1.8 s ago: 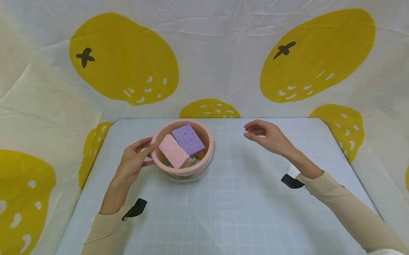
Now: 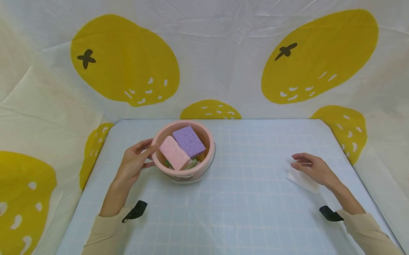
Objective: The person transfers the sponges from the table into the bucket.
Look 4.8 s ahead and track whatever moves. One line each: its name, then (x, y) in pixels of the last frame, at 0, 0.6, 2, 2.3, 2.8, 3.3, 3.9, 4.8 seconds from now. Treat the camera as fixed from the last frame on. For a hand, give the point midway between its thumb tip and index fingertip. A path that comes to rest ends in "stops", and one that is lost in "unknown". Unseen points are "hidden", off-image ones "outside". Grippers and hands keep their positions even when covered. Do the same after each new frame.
white rectangular sponge: (304, 180) (304, 180) (301, 186) (296, 180) (287, 166) (277, 155) (265, 144) (238, 130)
right hand: (294, 162) (296, 170) (297, 172) (296, 167) (289, 152) (280, 141) (269, 128) (241, 115)

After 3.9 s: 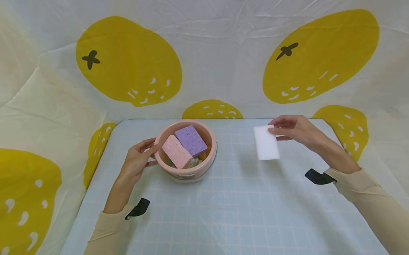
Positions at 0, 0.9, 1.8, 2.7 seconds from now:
white rectangular sponge: (267, 142) (240, 129) (210, 130) (196, 139)
right hand: (271, 127) (243, 114) (214, 115) (194, 127)

